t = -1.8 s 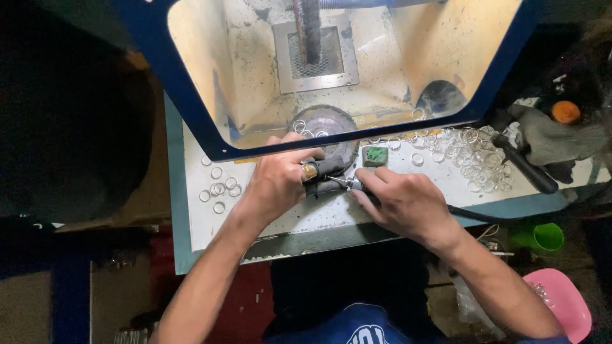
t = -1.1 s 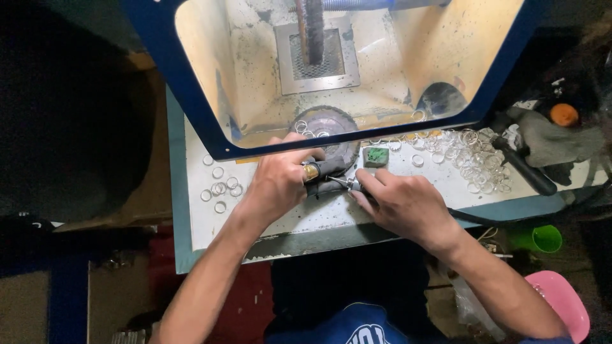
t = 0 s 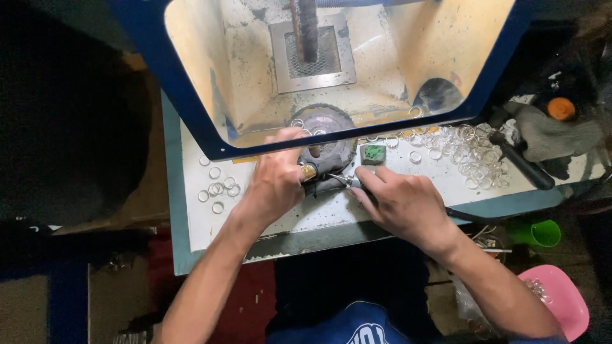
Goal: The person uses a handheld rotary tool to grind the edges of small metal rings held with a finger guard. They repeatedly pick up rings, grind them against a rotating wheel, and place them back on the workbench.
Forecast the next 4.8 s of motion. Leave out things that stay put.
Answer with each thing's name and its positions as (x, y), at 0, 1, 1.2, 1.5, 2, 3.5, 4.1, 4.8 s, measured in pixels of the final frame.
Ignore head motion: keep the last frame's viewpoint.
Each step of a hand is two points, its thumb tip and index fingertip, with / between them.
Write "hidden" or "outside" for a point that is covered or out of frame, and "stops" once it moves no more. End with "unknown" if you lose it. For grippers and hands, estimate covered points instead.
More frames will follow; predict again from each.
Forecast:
left hand: (283, 173)/(311, 170) (305, 182)/(302, 180) (305, 181)/(307, 178) (300, 180)/(306, 180) (308, 175)/(306, 179) (306, 171)/(310, 177) (297, 175)/(297, 178) (302, 181)/(298, 177)

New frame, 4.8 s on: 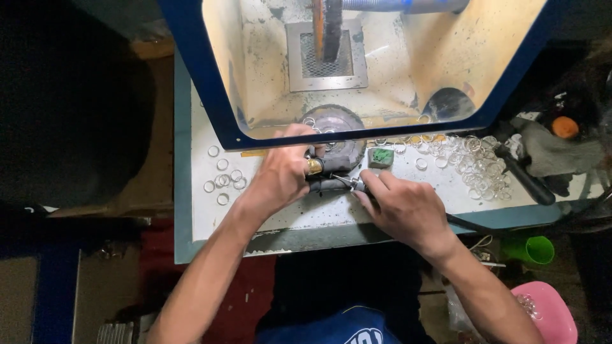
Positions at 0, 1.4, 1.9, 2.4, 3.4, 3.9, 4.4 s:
grey handheld rotary tool: (371, 190) (369, 189) (370, 189) (370, 189) (371, 190) (400, 202) (388, 212)
left hand: (309, 180)/(306, 175) (309, 183)/(306, 177) (312, 183)/(306, 177) (311, 188)/(306, 181) (309, 180)/(307, 177) (301, 179)/(307, 176) (251, 194)/(234, 191)
right hand: (360, 194)/(365, 181) (357, 195)/(363, 175) (357, 195)/(364, 175) (358, 193)/(364, 174) (359, 193)/(366, 176) (381, 205)/(392, 189) (375, 218)/(382, 197)

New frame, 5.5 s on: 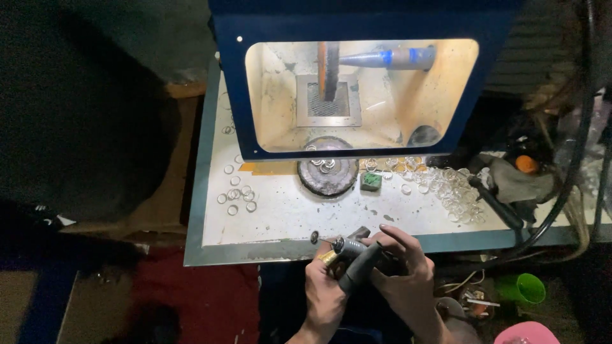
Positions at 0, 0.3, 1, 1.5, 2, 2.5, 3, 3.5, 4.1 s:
grey handheld rotary tool: (365, 254) (364, 255) (369, 258) (372, 255) (372, 257) (372, 256) (374, 258) (371, 254) (374, 244)
left hand: (369, 262)/(359, 236) (367, 259)/(355, 244) (373, 267)/(361, 252) (382, 260)/(372, 239) (377, 264)/(365, 251) (381, 261)/(369, 246) (382, 259)/(370, 247) (380, 260)/(371, 247) (372, 250)/(359, 235)
right hand: (361, 264)/(384, 227) (375, 269)/(388, 221) (434, 137)/(494, 134) (437, 132)/(503, 129) (440, 135)/(505, 135) (439, 135)/(505, 137) (437, 136)/(515, 139) (448, 175)/(494, 164) (379, 258)/(379, 207)

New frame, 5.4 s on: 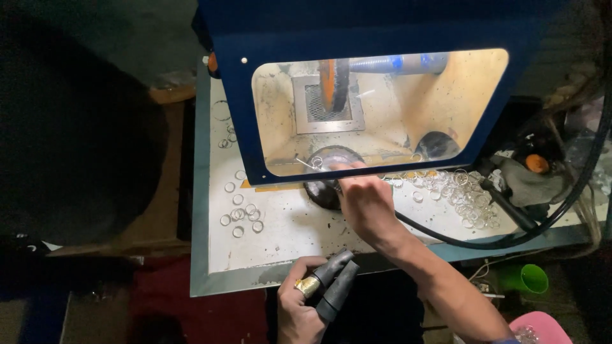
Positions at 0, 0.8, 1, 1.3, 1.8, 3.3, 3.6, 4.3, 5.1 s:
grey handheld rotary tool: (348, 184) (355, 191) (368, 201) (417, 196) (366, 195) (355, 198) (358, 204) (351, 200) (405, 214)
left hand: (346, 278)/(332, 268) (348, 273)/(333, 265) (344, 271)/(329, 264) (349, 273)/(335, 263) (353, 280)/(340, 264) (329, 252)/(312, 238) (324, 243)/(312, 236) (320, 220)/(322, 216) (326, 216)/(325, 217)
right hand: (354, 183)/(332, 163) (339, 194)/(348, 177) (365, 209)/(367, 190) (408, 203)/(417, 184) (376, 193)/(369, 197) (347, 198)/(351, 185) (348, 210)/(355, 183) (345, 207)/(354, 158) (393, 215)/(403, 205)

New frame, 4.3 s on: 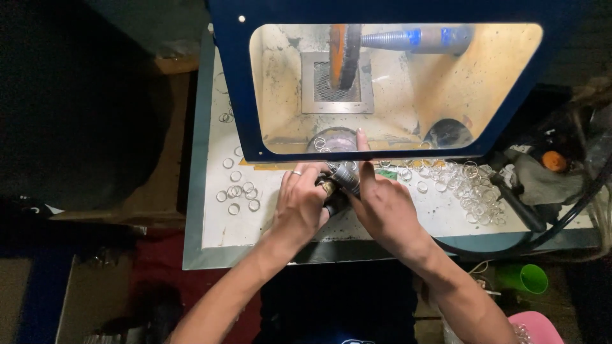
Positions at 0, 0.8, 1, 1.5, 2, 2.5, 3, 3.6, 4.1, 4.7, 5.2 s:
grey handheld rotary tool: (354, 184) (410, 203) (407, 204) (403, 204) (403, 204) (393, 210) (378, 206) stops
left hand: (321, 203)/(323, 199) (327, 199)/(326, 200) (340, 199)/(329, 199) (338, 201)/(327, 201) (342, 199)/(331, 197) (321, 201)/(323, 196) (317, 198)/(308, 197) (319, 197)/(316, 197) (317, 196)/(319, 197) (317, 194)/(318, 198) (332, 195)/(319, 197)
right hand: (347, 191)/(361, 140) (397, 203)/(408, 194) (395, 204)/(407, 194) (393, 206)/(405, 196) (393, 208)/(405, 197) (380, 214)/(386, 197) (367, 213)/(372, 197) stops

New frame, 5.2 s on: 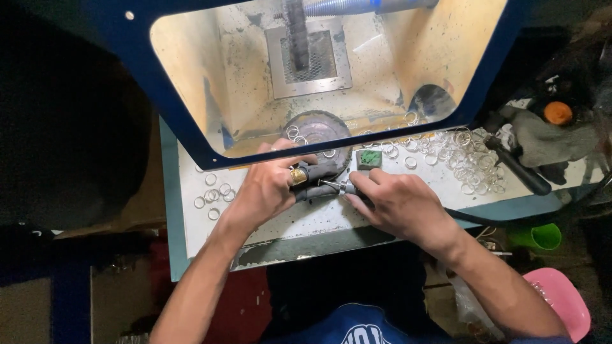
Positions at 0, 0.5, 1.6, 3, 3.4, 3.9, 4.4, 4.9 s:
left hand: (312, 185)/(297, 190) (314, 187)/(295, 191) (316, 192)/(300, 190) (300, 187)/(302, 185) (294, 189)/(298, 187) (298, 189)/(300, 188) stops

